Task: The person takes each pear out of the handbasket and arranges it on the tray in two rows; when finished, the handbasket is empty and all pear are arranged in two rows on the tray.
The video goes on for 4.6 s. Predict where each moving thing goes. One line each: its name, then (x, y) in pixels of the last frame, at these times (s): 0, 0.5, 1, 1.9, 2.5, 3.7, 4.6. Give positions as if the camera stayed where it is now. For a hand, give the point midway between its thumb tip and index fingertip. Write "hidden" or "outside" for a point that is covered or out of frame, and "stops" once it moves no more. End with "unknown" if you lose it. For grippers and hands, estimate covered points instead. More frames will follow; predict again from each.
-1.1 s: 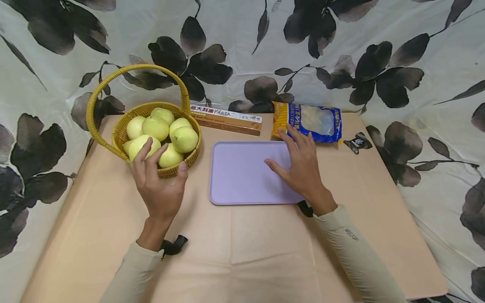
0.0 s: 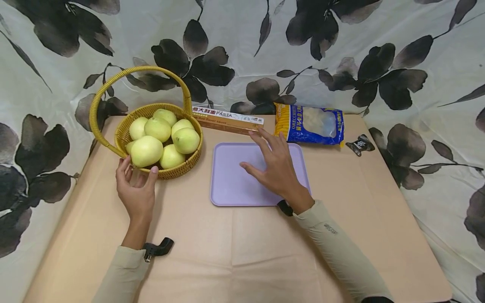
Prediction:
yellow-green pear: (186, 141) (186, 141) (186, 141) (186, 140) (211, 137) (224, 148) (230, 152)
right hand: (244, 149) (215, 148) (188, 146) (179, 139) (207, 136) (221, 142) (183, 139)

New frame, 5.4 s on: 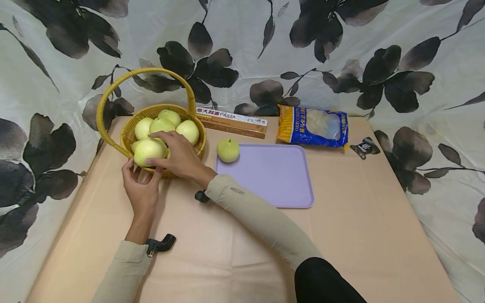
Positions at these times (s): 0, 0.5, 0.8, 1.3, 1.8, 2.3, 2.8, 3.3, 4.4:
pale yellow-green pear: (149, 152) (149, 152) (155, 147) (175, 141) (205, 136) (232, 144) (251, 152) (254, 152) (260, 150)
right hand: (144, 149) (141, 149) (148, 143) (169, 138) (200, 134) (230, 141) (248, 150) (250, 150) (256, 146)

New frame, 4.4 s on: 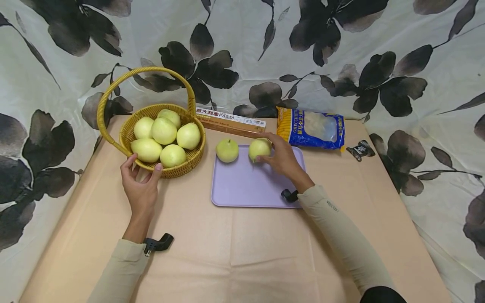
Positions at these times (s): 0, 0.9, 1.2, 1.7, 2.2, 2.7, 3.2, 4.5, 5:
right hand: (256, 146) (251, 149) (255, 149) (251, 148) (254, 149) (254, 146) (223, 140) (180, 137) (180, 138)

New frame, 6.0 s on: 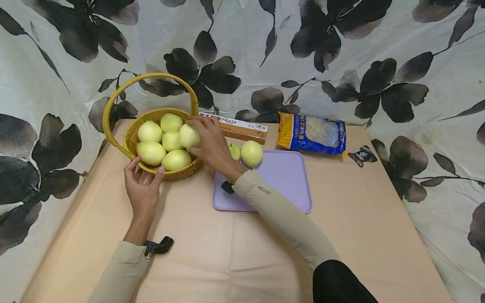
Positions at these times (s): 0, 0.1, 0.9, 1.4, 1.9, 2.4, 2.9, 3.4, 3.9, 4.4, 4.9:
pale yellow-green pear: (190, 136) (192, 135) (238, 132) (270, 140) (275, 154) stops
right hand: (185, 134) (187, 134) (234, 133) (268, 139) (275, 154) (275, 156) (276, 154) (240, 142) (193, 147) (174, 154) (168, 159)

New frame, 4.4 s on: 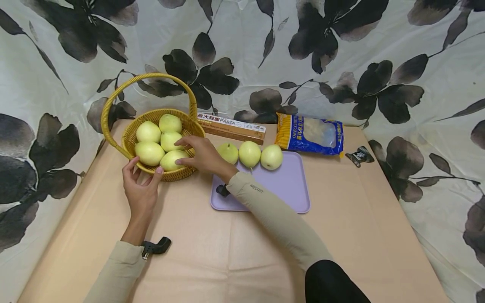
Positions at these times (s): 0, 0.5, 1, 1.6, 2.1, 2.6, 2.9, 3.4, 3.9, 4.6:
yellow-green pear: (174, 161) (172, 160) (173, 158) (183, 148) (213, 146) (250, 147) (270, 150) (292, 156) stops
right hand: (172, 154) (166, 159) (167, 156) (177, 146) (209, 145) (248, 149) (270, 151) (293, 156) (295, 160) (283, 148)

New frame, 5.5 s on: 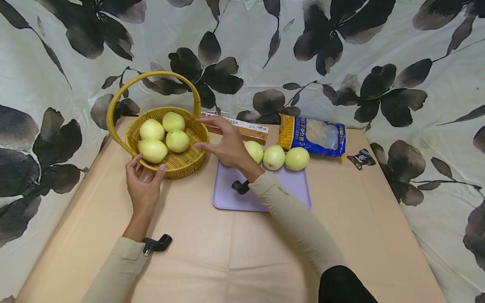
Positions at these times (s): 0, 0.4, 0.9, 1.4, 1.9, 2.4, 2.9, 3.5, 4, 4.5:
yellow-green pear: (177, 141) (177, 141) (176, 140) (175, 148) (182, 144) (213, 157) (228, 173) stops
right hand: (193, 132) (176, 134) (169, 139) (169, 148) (175, 143) (210, 156) (225, 173) (224, 170) (188, 153) (155, 143)

